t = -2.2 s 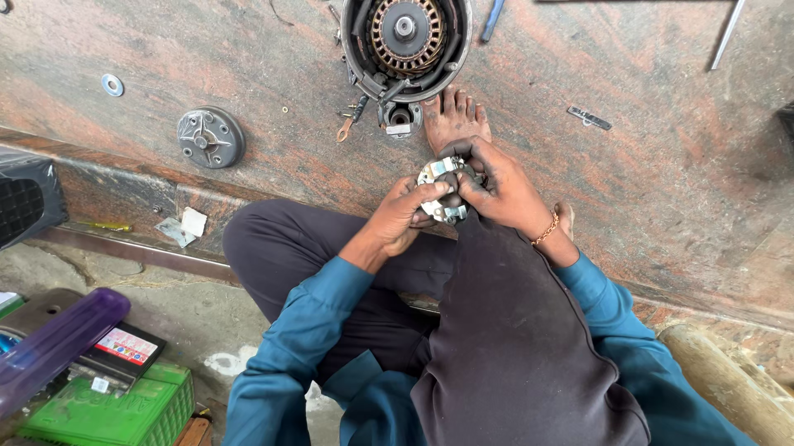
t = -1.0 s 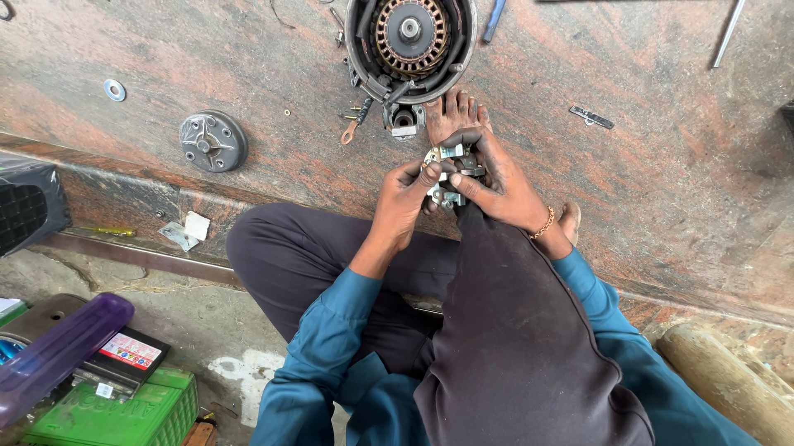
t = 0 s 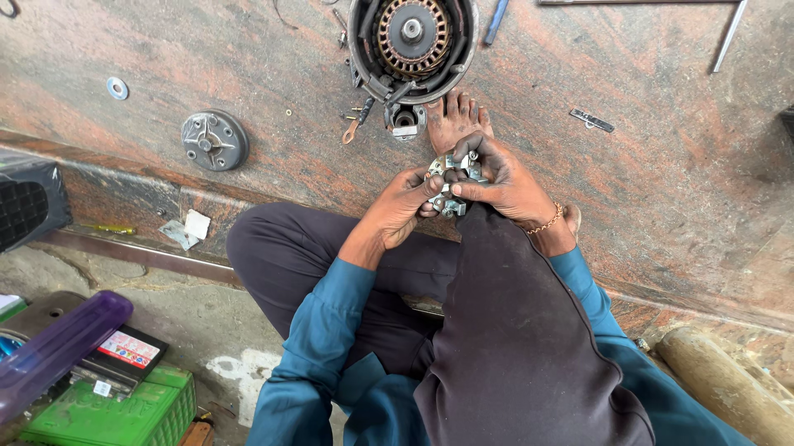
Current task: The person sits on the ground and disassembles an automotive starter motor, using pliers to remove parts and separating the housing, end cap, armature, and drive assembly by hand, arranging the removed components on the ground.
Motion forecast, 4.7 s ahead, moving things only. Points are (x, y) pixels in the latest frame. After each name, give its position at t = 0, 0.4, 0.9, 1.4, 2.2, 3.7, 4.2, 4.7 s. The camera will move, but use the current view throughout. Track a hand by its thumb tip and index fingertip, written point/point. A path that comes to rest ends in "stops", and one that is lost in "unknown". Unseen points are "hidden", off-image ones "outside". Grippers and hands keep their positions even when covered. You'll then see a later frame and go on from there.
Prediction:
round metal brush holder plate: (453, 183) (450, 187) (454, 194) (447, 194) (424, 223) (393, 24) (398, 36) (398, 40)
left hand: (439, 177)/(451, 179) (438, 176)/(448, 176) (451, 189)/(459, 190) (446, 200)/(450, 192) (376, 251)/(406, 235) (342, 54)/(384, 30) (337, 57)/(376, 44) (332, 43)/(367, 48)
right hand: (451, 193)/(456, 164) (451, 193)/(456, 165) (460, 195)/(454, 165) (461, 194)/(460, 154) (488, 232)/(437, 207) unknown

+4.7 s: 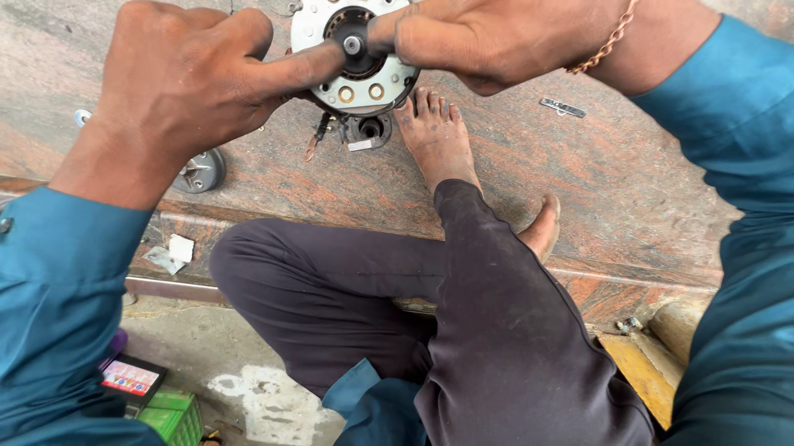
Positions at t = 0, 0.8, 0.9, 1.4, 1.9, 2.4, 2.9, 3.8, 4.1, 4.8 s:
round metal brush holder plate: (355, 50) (351, 48) (353, 49) (354, 47) (356, 46) (357, 46) (364, 45) (343, 66) stops
short hacksaw blade piece: (562, 108) (562, 108) (562, 108) (562, 108) (562, 108) (562, 108) (562, 108) (557, 106) (553, 106) (401, 123)
left hand: (290, 59)/(325, 61) (291, 77)/(323, 57) (290, 71)/(325, 53) (272, 82)/(321, 48) (318, 112)/(286, 50) (283, 110)/(285, 62) (237, 102)/(276, 37) (275, 133)/(280, 72) (362, 195)/(305, 157) (370, 116)/(322, 25)
right hand: (433, 52)/(395, 46) (425, 50)/(384, 40) (428, 40)/(385, 34) (457, 50)/(472, 54) (468, 69)/(472, 72) (434, 92)/(438, 28) (415, 111)/(447, 29) (543, 104)/(560, 77) (547, 114)/(558, 103) (412, 129)/(412, 119)

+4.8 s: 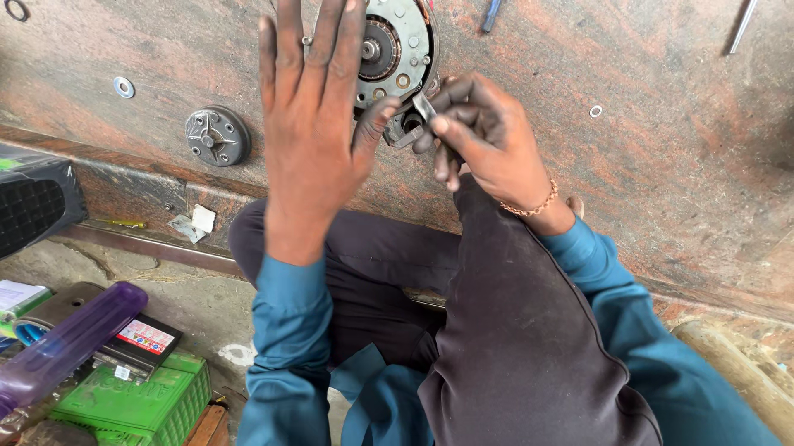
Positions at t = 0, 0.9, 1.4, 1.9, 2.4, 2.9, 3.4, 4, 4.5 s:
round metal brush holder plate: (376, 50) (389, 46) (385, 42) (375, 42) (377, 42) (370, 39) (367, 35) (370, 44) (369, 43)
short hacksaw blade piece: (427, 111) (433, 124) (423, 102) (417, 103) (412, 109) (410, 110) (460, 111) (510, 113) (422, 120)
left hand: (396, 101)/(356, 5) (394, 109)/(395, 17) (392, 105)/(415, 10) (391, 111)/(408, 13) (385, 109)/(406, 15) (384, 113)/(402, 18) (374, 113)/(400, 19) (381, 110)/(378, 16) (368, 90)/(361, 29)
right hand: (437, 118)/(439, 109) (442, 107)/(436, 116) (443, 104)/(445, 118) (438, 100)/(439, 123) (436, 111)/(434, 115) (427, 104)/(426, 128) (533, 106)/(515, 130) (497, 121)/(493, 112) (449, 132)/(449, 124)

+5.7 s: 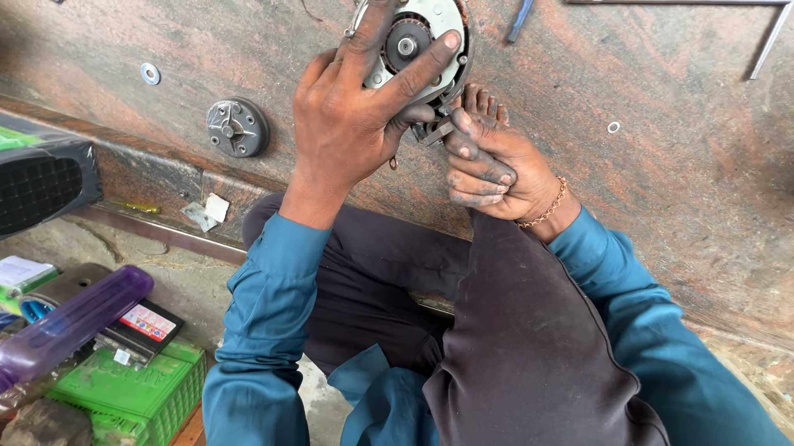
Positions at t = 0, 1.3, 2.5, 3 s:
round metal brush holder plate: (409, 45) (416, 41) (423, 48) (426, 46)
short hacksaw blade piece: (448, 116) (549, 158) (461, 108) (471, 107)
left hand: (424, 105)/(443, 61) (427, 102)/(446, 51) (442, 110)/(454, 53) (441, 104)/(454, 51)
right hand: (471, 112)/(473, 150) (550, 179)/(546, 193) (473, 112)/(462, 153) (480, 114)/(477, 148)

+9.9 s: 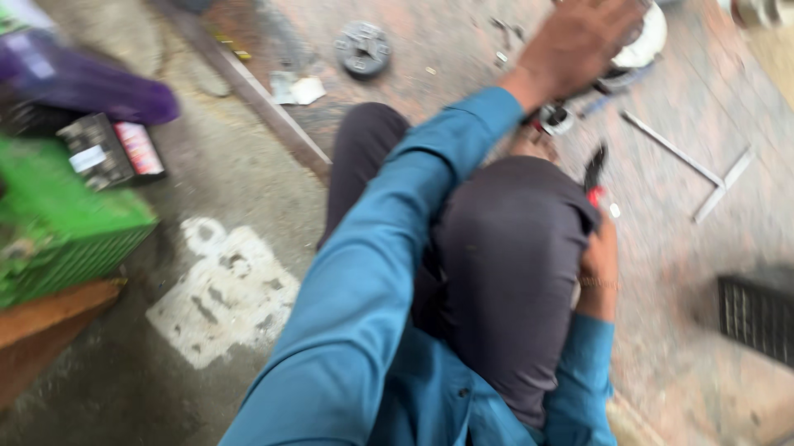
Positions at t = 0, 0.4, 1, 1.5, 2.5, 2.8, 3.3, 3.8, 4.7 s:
round metal brush holder plate: hidden (625, 36) (625, 36) (625, 36) (598, 39) (598, 41) (599, 46) (593, 49) (599, 38)
starter motor body: hidden (573, 68) (573, 68) (573, 68) (556, 74) (556, 77) (557, 82) (560, 86) (572, 67)
small yellow screwdriver: (236, 51) (236, 51) (324, 64) (397, 74) (579, 89) (578, 91) (573, 97) (585, 97) (597, 85)
right hand: (580, 210)/(579, 196) (593, 219)/(597, 215) (497, 150)/(496, 145) (525, 154)/(511, 153) (570, 100)/(557, 112) (568, 107)/(558, 120) (564, 98)/(557, 119) (590, 94)/(560, 113) (601, 82)/(579, 122)

